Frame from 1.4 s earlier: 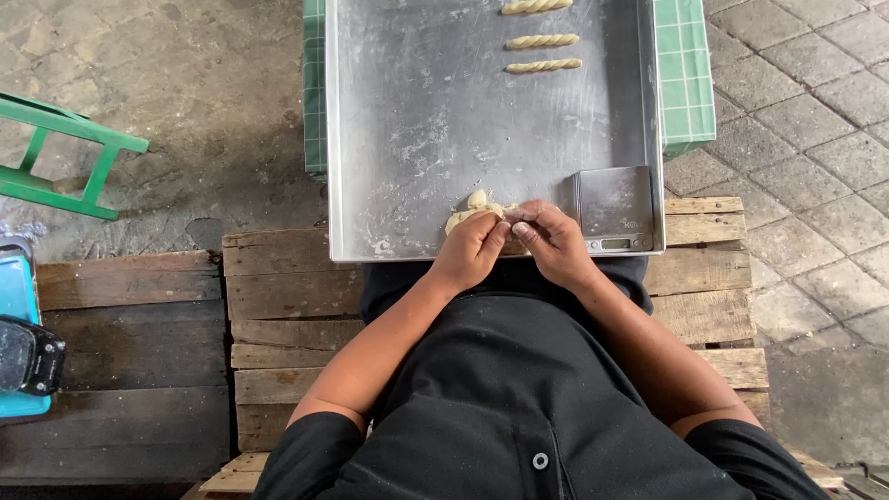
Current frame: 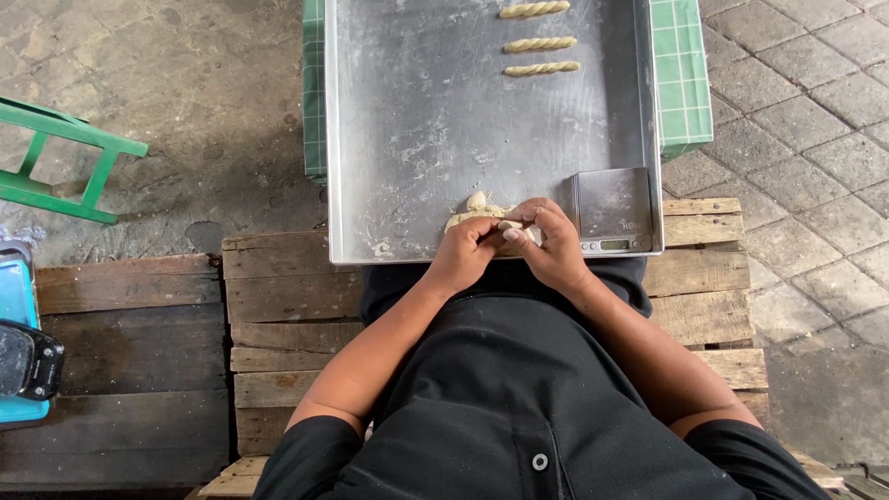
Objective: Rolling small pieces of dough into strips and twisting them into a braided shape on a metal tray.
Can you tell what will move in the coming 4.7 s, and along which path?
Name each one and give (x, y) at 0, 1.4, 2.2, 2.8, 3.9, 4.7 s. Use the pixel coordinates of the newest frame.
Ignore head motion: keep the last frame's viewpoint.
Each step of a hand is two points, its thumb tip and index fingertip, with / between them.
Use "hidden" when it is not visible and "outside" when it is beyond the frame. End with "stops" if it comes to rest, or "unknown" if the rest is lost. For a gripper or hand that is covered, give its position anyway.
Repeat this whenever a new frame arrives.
small piece of dough: (507, 226) (505, 220) (504, 218) (498, 219) stops
left hand: (509, 232)/(513, 228) (504, 225)/(502, 216) (501, 220)/(494, 220) (497, 228)/(491, 201) (501, 230)/(489, 191) (497, 228)/(489, 191)

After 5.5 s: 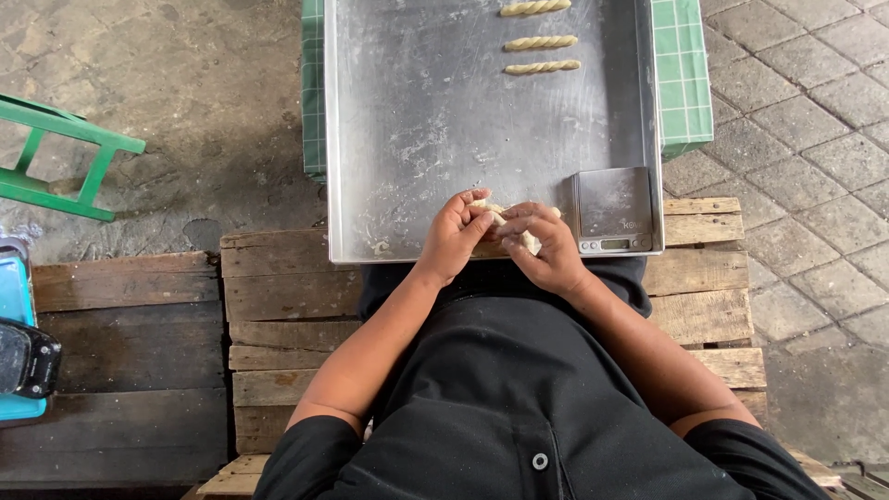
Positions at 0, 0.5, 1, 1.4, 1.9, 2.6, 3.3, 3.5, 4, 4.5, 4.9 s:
left hand: (488, 216)/(488, 193) (487, 218)/(485, 196) (499, 240)/(510, 211) (497, 236)/(489, 185) (500, 239)/(483, 189) (498, 231)/(494, 200) (493, 226)/(490, 201) (494, 230)/(488, 199) (493, 234)/(493, 199) (494, 231)/(487, 191) (490, 229)/(483, 188)
right hand: (503, 240)/(508, 232) (500, 244)/(506, 232) (500, 231)/(514, 220) (503, 225)/(513, 218) (509, 222)/(515, 225) (512, 225)/(514, 196) (507, 216)/(517, 225) (501, 227)/(512, 220) (503, 227)/(515, 226) (505, 221)/(518, 227) (499, 225)/(509, 220)

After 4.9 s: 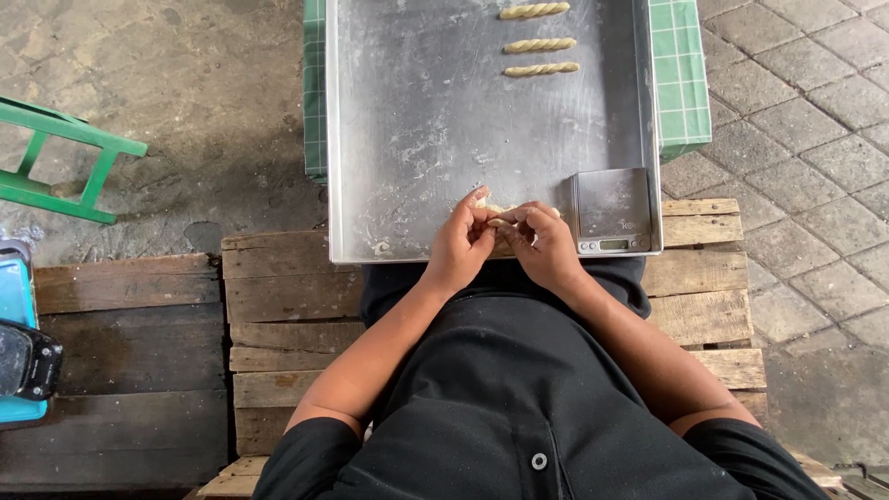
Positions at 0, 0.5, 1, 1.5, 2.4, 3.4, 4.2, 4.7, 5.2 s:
left hand: (490, 230)/(482, 189) (494, 230)/(485, 189) (488, 230)/(482, 187) (494, 222)/(484, 192) (501, 228)/(496, 201) (499, 222)/(499, 209) (495, 231)/(497, 198) stops

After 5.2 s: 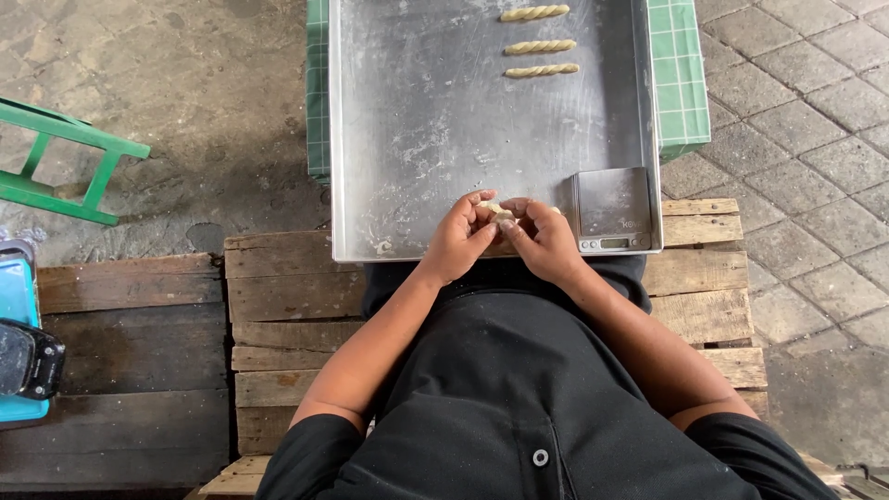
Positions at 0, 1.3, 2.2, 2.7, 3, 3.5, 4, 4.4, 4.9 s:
left hand: (494, 226)/(493, 194) (497, 219)/(495, 210) (492, 216)/(496, 203) (493, 218)/(490, 206) (494, 218)/(497, 217) (501, 222)/(495, 237) stops
right hand: (497, 221)/(503, 218) (506, 220)/(515, 207) (504, 220)/(515, 209) (501, 229)/(515, 218) (508, 227)/(518, 213) (507, 228)/(508, 223) (515, 230)/(515, 216) (509, 226)/(506, 215) (506, 230)/(512, 230)

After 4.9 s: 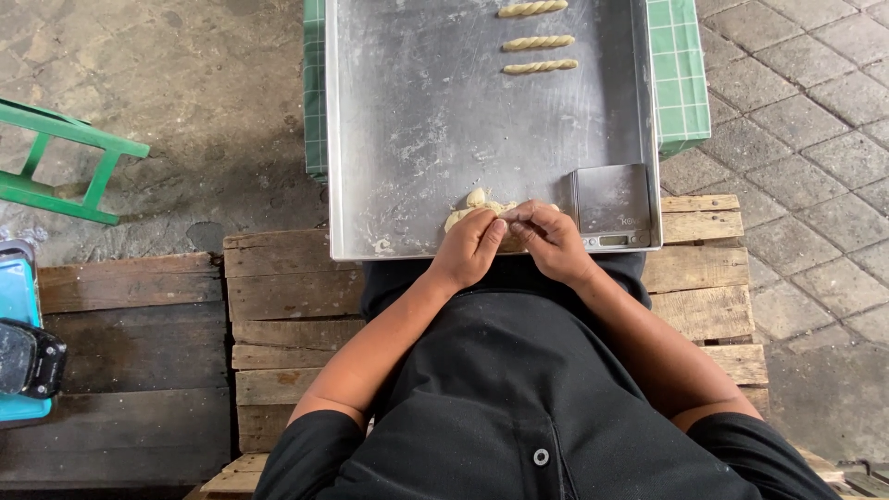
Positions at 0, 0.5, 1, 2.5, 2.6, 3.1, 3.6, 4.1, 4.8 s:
left hand: (501, 219)/(494, 239) (498, 219)/(489, 237) (497, 216)/(490, 235) (498, 222)/(498, 225) (502, 224)/(496, 223) (491, 212)/(493, 228) (498, 221)/(498, 184) (472, 189)/(500, 190) (392, 167)/(427, 159)
right hand: (504, 226)/(510, 227) (510, 223)/(508, 217) (506, 231)/(511, 213) (502, 231)/(516, 211) (502, 230)/(518, 214) (498, 237)/(509, 211) (502, 225)/(506, 209) (516, 211)/(526, 210) (474, 260)/(475, 262)

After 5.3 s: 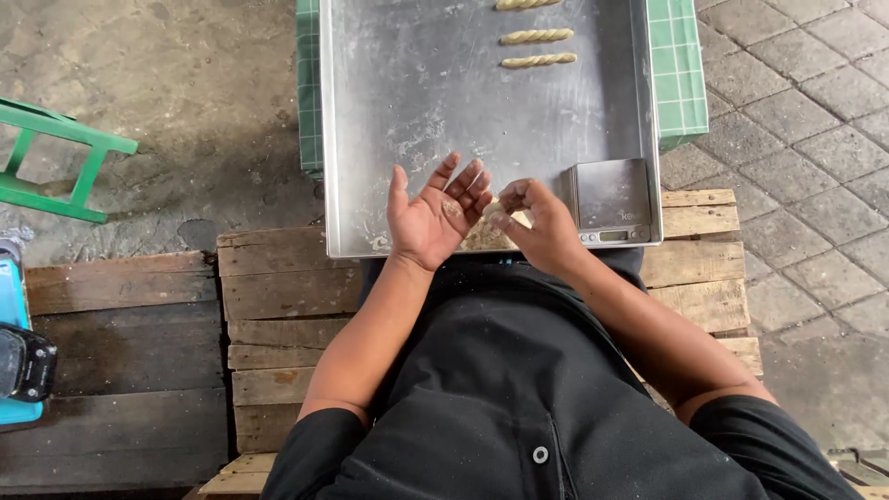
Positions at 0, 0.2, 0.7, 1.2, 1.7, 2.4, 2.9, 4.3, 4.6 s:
small piece of dough: (497, 211) (511, 214) (497, 221) (494, 223) (503, 205) (521, 206) hidden (497, 205) (498, 202)
left hand: (391, 169)/(455, 156) (390, 170)/(447, 158) (406, 168)/(457, 160) (418, 170)/(457, 165) (420, 170)/(439, 167) (441, 185)/(451, 185) (485, 196)/(490, 195) stops
right hand: (495, 215)/(502, 195) (509, 213)/(502, 189) (500, 217)/(495, 206) (492, 205)/(491, 206) (503, 192)/(504, 210) (529, 172)/(518, 195) (530, 177)/(499, 186) (501, 208)/(511, 202) (511, 201)/(508, 187)

